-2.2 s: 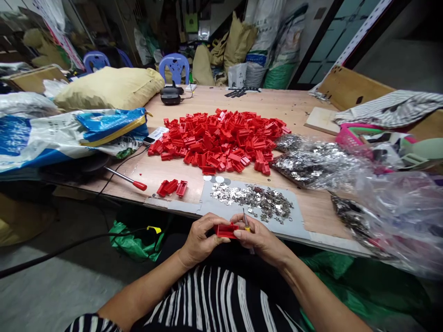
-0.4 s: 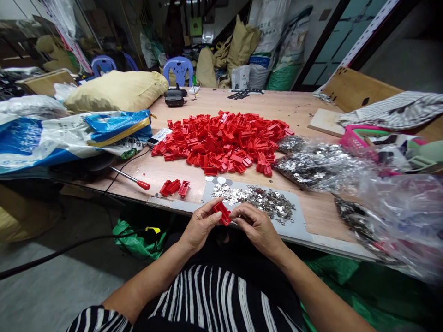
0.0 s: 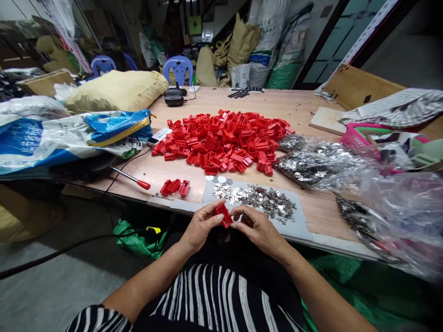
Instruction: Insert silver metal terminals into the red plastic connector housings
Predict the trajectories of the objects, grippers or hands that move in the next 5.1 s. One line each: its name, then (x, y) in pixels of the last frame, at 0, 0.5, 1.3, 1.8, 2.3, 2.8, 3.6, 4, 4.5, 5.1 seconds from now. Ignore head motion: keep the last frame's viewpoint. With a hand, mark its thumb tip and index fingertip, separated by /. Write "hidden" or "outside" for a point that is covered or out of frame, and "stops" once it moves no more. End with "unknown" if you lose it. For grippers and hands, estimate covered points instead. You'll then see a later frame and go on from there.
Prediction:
red plastic connector housing: (223, 215) (218, 211) (219, 210) (214, 208) (222, 215) (224, 218) (187, 189) (187, 193) stops
red plastic connector housing: hidden hidden hidden hidden hidden hidden hidden (223, 168) (216, 214) (217, 214)
small yellow-handled metal tool: (237, 215) (234, 216) (228, 217) (239, 212) (234, 214) (234, 214) hidden hidden (250, 207) (251, 203)
left hand: (225, 216)/(226, 201) (223, 217)/(226, 203) (222, 216)/(228, 204) (222, 212)/(218, 201) (218, 207)/(221, 209) (220, 208)/(221, 212) (192, 197)/(195, 191) (202, 202)/(201, 189) (220, 218)/(215, 203) (222, 221)/(217, 205)
right hand: (233, 222)/(229, 217) (236, 218)/(229, 213) (232, 218)/(227, 219) (240, 215)/(232, 208) (231, 219)/(223, 207) (233, 214)/(224, 214) (224, 175)/(218, 166) (224, 173)/(221, 171) (245, 208)/(240, 204) (249, 204)/(249, 205)

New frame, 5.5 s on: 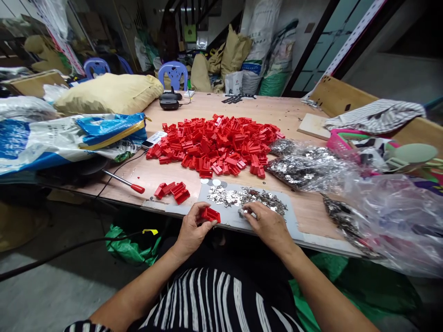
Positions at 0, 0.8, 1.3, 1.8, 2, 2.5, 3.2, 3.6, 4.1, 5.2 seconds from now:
red plastic connector housing: (210, 215) (212, 214) (214, 215) (213, 216) (213, 215) (217, 218) (221, 227) (222, 230) (222, 228) (225, 233)
small yellow-handled metal tool: (248, 212) (243, 212) (244, 212) (245, 209) (246, 210) (245, 209) (239, 221) (240, 223) (246, 218) (243, 225)
left hand: (216, 221)/(211, 207) (216, 221)/(212, 207) (217, 222)/(213, 208) (216, 223)/(213, 210) (216, 222)/(213, 209) (216, 220)/(217, 204) (220, 220)/(223, 220) (221, 220)/(224, 222) (221, 219)/(222, 217) (232, 237)/(234, 224)
right hand: (247, 212)/(243, 209) (241, 212)/(242, 215) (244, 212)/(243, 211) (245, 209)/(243, 209) (247, 210)/(244, 209) (240, 209)/(238, 209) (233, 220)/(229, 223) (233, 222)/(228, 226) (237, 218)/(235, 221) (229, 226)/(238, 227)

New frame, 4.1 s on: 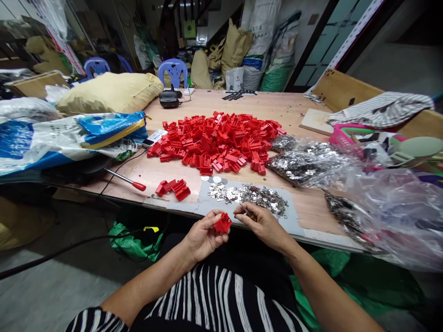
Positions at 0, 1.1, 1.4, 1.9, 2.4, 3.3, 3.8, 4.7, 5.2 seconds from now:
red plastic connector housing: (222, 224) (225, 228) (222, 223) (216, 222) (207, 215) (202, 211) (214, 216) (217, 221) (212, 214)
small yellow-handled metal tool: (246, 214) (243, 221) (243, 218) (240, 217) (235, 212) (234, 202) (242, 213) (239, 214) (236, 211)
left hand: (221, 215)/(223, 213) (232, 233)/(235, 220) (232, 229)/(231, 218) (231, 230)/(230, 218) (219, 222)/(217, 210) (218, 220)/(213, 210) (225, 222)/(220, 212) (226, 225)/(225, 215) (222, 219)/(220, 207)
right hand: (237, 214)/(235, 216) (229, 221)/(238, 223) (230, 219)/(237, 220) (229, 219)/(230, 216) (225, 213)/(225, 211) (232, 203)/(229, 202) (229, 209)/(231, 213) (226, 214)/(232, 219) (234, 213)/(227, 210)

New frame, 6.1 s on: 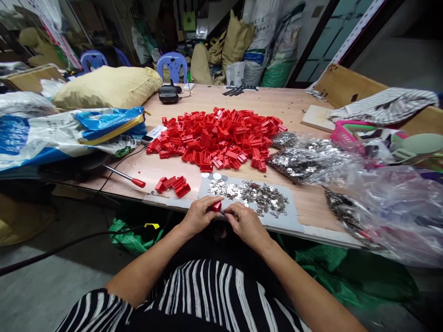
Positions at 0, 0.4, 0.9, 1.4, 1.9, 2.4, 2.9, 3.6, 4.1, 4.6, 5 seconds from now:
red plastic connector housing: (215, 207) (213, 208) (216, 211) (217, 214) (185, 188) (180, 194) stops
red plastic connector housing: hidden hidden hidden hidden hidden hidden (209, 193) (214, 206) (210, 204) (211, 207) (216, 216)
small yellow-handled metal tool: (227, 213) (235, 207) (230, 214) (238, 208) hidden hidden hidden hidden (237, 207) (234, 206) (237, 208)
left hand: (219, 213)/(225, 198) (220, 213)/(219, 202) (212, 202)/(216, 205) (215, 206)/(214, 211) (193, 194)/(195, 194) (198, 201)/(200, 198) (206, 203)/(201, 188) (216, 211)/(212, 200) (208, 203)/(209, 194) (208, 204)/(212, 194) (214, 208)/(222, 206)
right hand: (228, 214)/(224, 216) (233, 210)/(227, 207) (229, 217)/(219, 202) (238, 204)/(228, 204) (234, 197)/(233, 192) (215, 176)/(210, 171) (220, 197)/(212, 191) (233, 197)/(233, 194) (239, 207)/(234, 205) (234, 207)/(234, 207) (230, 207)/(226, 207)

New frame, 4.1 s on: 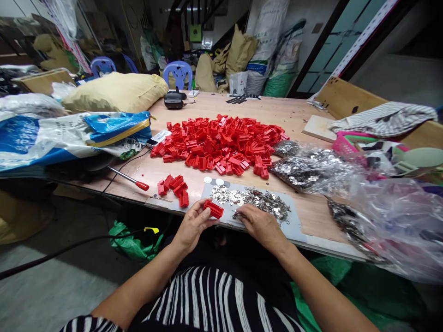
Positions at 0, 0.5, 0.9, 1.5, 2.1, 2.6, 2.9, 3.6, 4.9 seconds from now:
red plastic connector housing: (213, 209) (214, 213) (219, 222) (224, 229) (226, 232) (226, 231) (227, 234) (228, 228) (216, 220)
small yellow-handled metal tool: (239, 214) (236, 213) (240, 214) (242, 222) (240, 223) (244, 220) (243, 222) (245, 225) hidden
left hand: (211, 209)/(212, 200) (211, 209)/(215, 200) (217, 214)/(224, 212) (223, 217)/(228, 223) (226, 220)/(231, 225) (227, 220)/(229, 218) (231, 221)/(234, 219) (232, 235)/(235, 224) (218, 223)/(218, 210)
right hand: (241, 214)/(236, 212) (237, 214)/(236, 214) (233, 214)/(229, 213) (237, 221)/(229, 222) (234, 224)/(232, 229) (235, 224)/(237, 224) (233, 225)/(239, 227) (233, 227)/(234, 221) (240, 201)/(244, 201)

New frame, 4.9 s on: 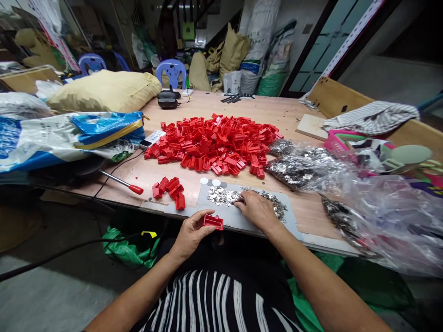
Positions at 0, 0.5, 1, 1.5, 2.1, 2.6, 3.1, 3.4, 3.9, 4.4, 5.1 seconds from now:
small yellow-handled metal tool: hidden hidden hidden hidden (324, 218) outside (349, 231) (286, 220) (257, 218) (256, 215) (230, 203)
right hand: (237, 202)/(241, 202) (238, 204)/(241, 201) (239, 205)/(239, 200) (237, 204)/(234, 202) (314, 210)/(308, 209) outside unknown

